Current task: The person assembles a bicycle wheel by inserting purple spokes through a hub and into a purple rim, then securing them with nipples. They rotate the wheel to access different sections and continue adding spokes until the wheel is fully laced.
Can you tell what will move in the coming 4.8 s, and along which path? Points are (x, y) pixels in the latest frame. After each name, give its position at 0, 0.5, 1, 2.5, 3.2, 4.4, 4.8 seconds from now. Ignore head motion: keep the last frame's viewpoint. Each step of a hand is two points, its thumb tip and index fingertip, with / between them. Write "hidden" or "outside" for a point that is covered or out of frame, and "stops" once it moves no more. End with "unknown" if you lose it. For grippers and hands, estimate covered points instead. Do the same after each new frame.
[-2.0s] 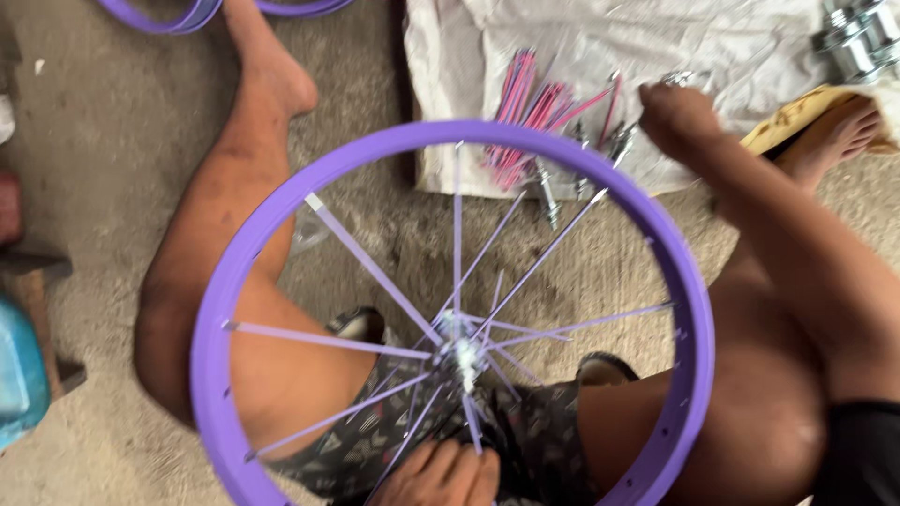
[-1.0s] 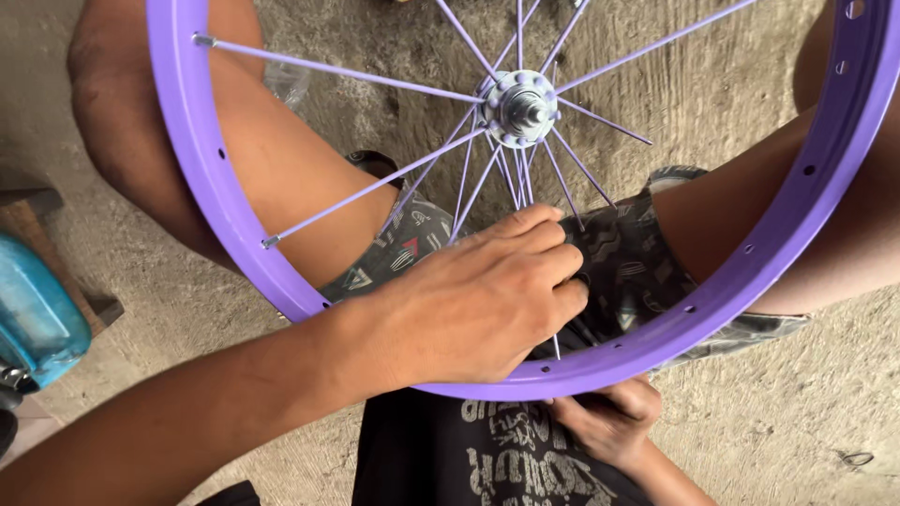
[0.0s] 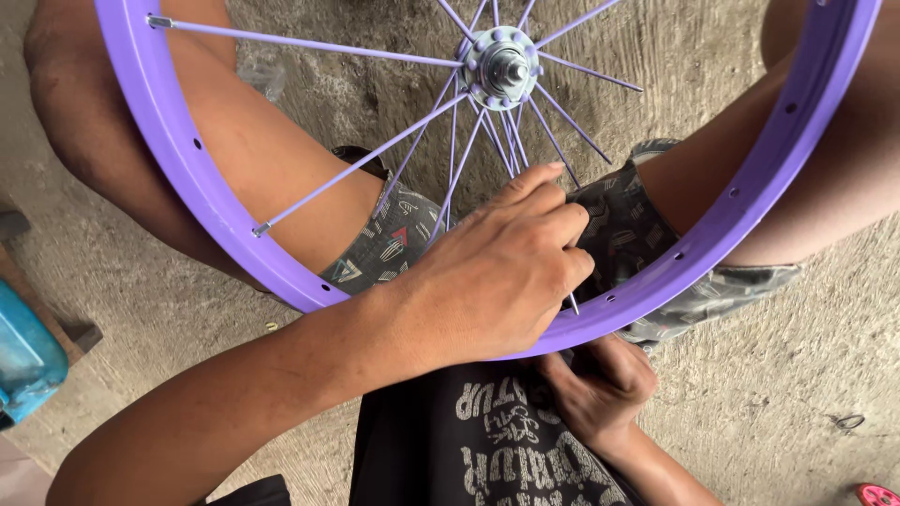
purple spoked bicycle wheel: (501, 67) (507, 74) (522, 73) (525, 76) (525, 75) (523, 76) (516, 82)
left hand: (554, 283)/(549, 284) (544, 313)/(529, 315) (538, 309)/(525, 306) (531, 311)/(513, 303) (533, 315)/(527, 310) (539, 306)/(540, 298) (539, 314)/(536, 309)
right hand: (549, 345)/(567, 337) (568, 359)/(571, 351) (563, 349)/(562, 342) (556, 339)/(552, 334) (556, 337)/(548, 337) (560, 345)/(559, 337) (563, 372)/(566, 355)

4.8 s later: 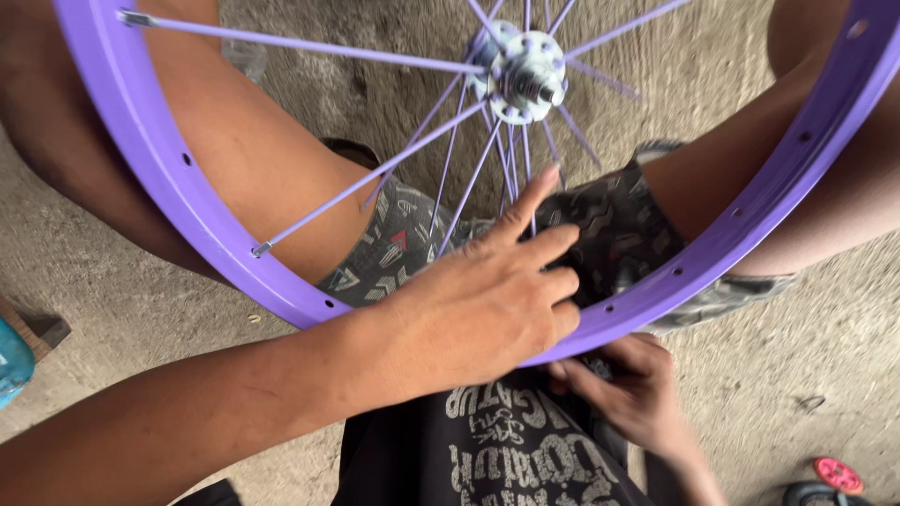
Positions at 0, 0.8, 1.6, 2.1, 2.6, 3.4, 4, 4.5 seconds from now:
purple spoked bicycle wheel: (520, 76) (525, 103) (533, 117) (535, 112) (534, 109) (519, 115) (535, 103) (542, 102)
left hand: (542, 317)/(539, 311) (537, 346)/(543, 334) (540, 339)/(542, 340) (531, 335)/(524, 333) (535, 333)/(530, 331) (538, 347)/(515, 343) (557, 308)/(551, 299) (536, 188)/(538, 173)
right hand: (558, 370)/(561, 353) outside outside unknown

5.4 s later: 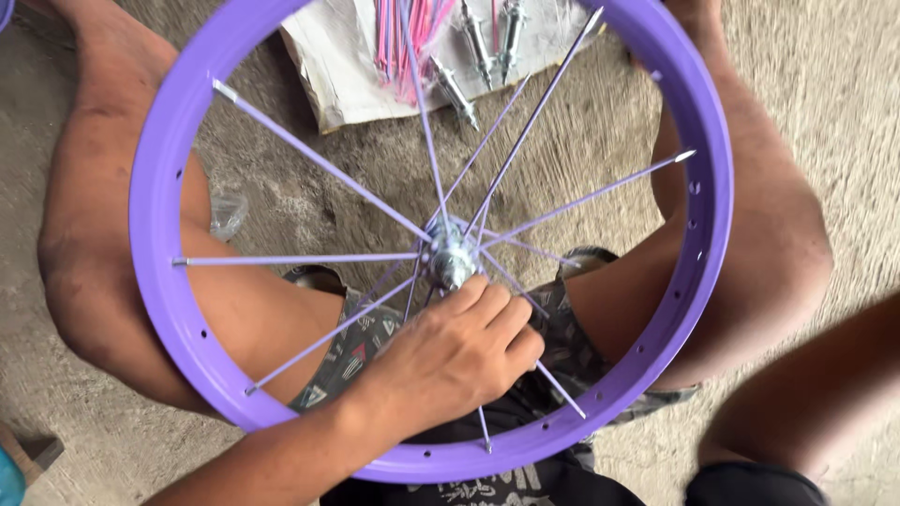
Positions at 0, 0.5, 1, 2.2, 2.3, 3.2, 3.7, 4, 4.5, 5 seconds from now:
purple spoked bicycle wheel: (450, 256) (406, 279) (397, 271) (409, 227) stops
left hand: (510, 345)/(500, 345) (494, 369)/(486, 348) (486, 346)/(482, 332) (547, 355)/(539, 344) (547, 355)/(540, 342) (546, 363)/(540, 348) (552, 365)/(543, 352) (554, 371)/(546, 356) (559, 370)/(549, 352) (565, 375)/(559, 352)
right hand: (685, 227)/(688, 207) outside (521, 7)/(526, 7) (584, 380)/(583, 352) (580, 373)/(583, 359) (577, 382)/(585, 372) (579, 382)/(584, 372) (580, 386)/(584, 372) (579, 380)/(582, 368) (582, 374)/(582, 364)

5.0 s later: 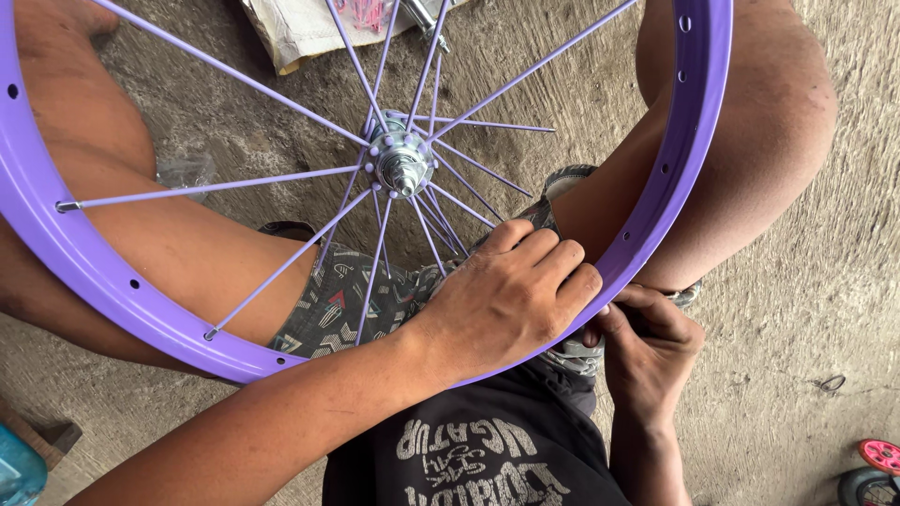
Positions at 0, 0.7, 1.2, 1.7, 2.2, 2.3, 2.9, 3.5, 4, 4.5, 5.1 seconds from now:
left hand: (588, 297)/(579, 275) (592, 296)/(578, 275) (580, 295)/(571, 282) (572, 295)/(573, 281) (573, 292)/(568, 281) (573, 292)/(568, 282) (571, 298)/(572, 285) (572, 296)/(582, 278) (562, 285)/(567, 272) (569, 287)/(572, 272) (570, 294)/(577, 280)
right hand: (603, 302)/(602, 292) (605, 299)/(604, 292) (591, 307)/(599, 294) (584, 307)/(595, 293) (584, 306)/(596, 292) (583, 306)/(596, 292) (584, 300)/(596, 291) (587, 301)/(597, 290) (583, 299)/(594, 289) (583, 298)/(594, 288) (591, 299)/(595, 289)

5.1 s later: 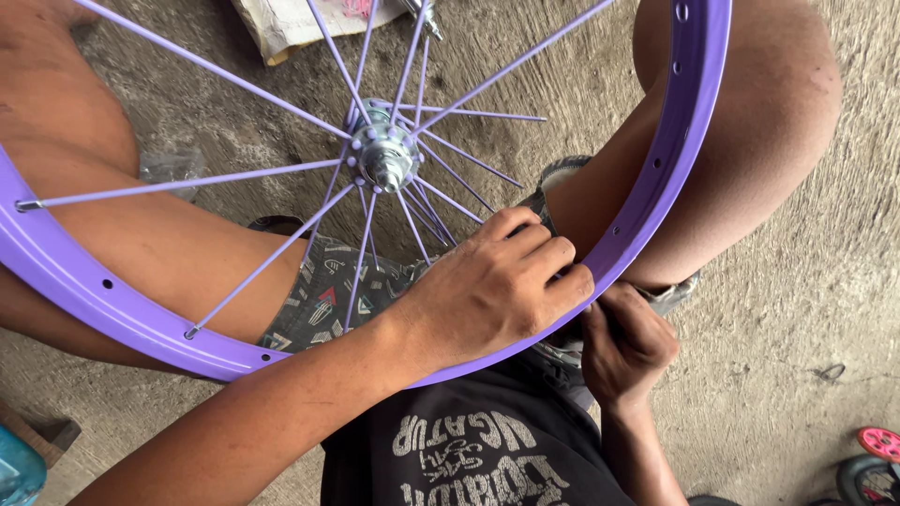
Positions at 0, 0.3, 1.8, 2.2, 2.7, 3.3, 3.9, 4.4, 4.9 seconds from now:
purple spoked bicycle wheel: (385, 155) (388, 155) (410, 152) (391, 162) (389, 161) (389, 162) (391, 162) (394, 161) (404, 151)
left hand: (566, 289)/(573, 275) (567, 278)/(565, 264) (573, 271)/(573, 262) (564, 283)/(570, 264) (553, 282)/(562, 275) (556, 282)/(556, 277) (562, 285)/(568, 275) (558, 277)/(554, 279) (536, 280)/(522, 280)
right hand: (588, 293)/(593, 283) (590, 294)/(604, 274) (720, 136)/(810, 39) (632, 111)/(669, 17) (606, 117)/(631, 41) (606, 117)/(624, 49) (604, 118)/(623, 47) (605, 107)/(628, 50) (472, 158)/(458, 115)

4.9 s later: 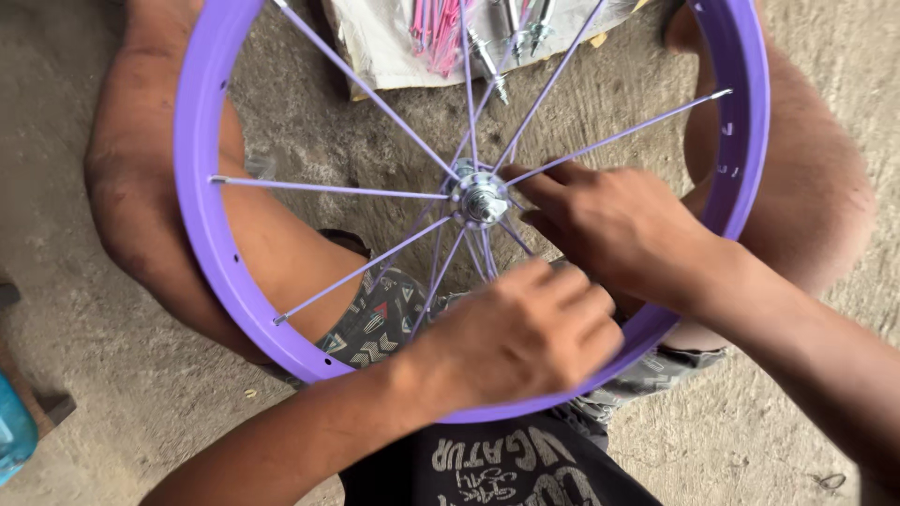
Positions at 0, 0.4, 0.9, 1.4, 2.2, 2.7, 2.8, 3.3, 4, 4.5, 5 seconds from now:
purple spoked bicycle wheel: (478, 197) (485, 193) (491, 197) (442, 235) (306, 289) (334, 294) (335, 300) (327, 304) (361, 274) stops
left hand: (584, 331)/(570, 329) (551, 251)/(558, 220) (557, 228)/(556, 218) (538, 273)/(517, 257) (434, 285)/(439, 261) (453, 280)/(460, 243) (455, 277)/(461, 242) (459, 251)/(462, 225) (504, 236)/(502, 204) (516, 223)/(511, 200) (516, 228)/(522, 200)
right hand: (535, 213)/(527, 174) (603, 243)/(609, 228) (785, 77)/outside (755, 60)/(716, 25) (418, 109)/(412, 82) unknown

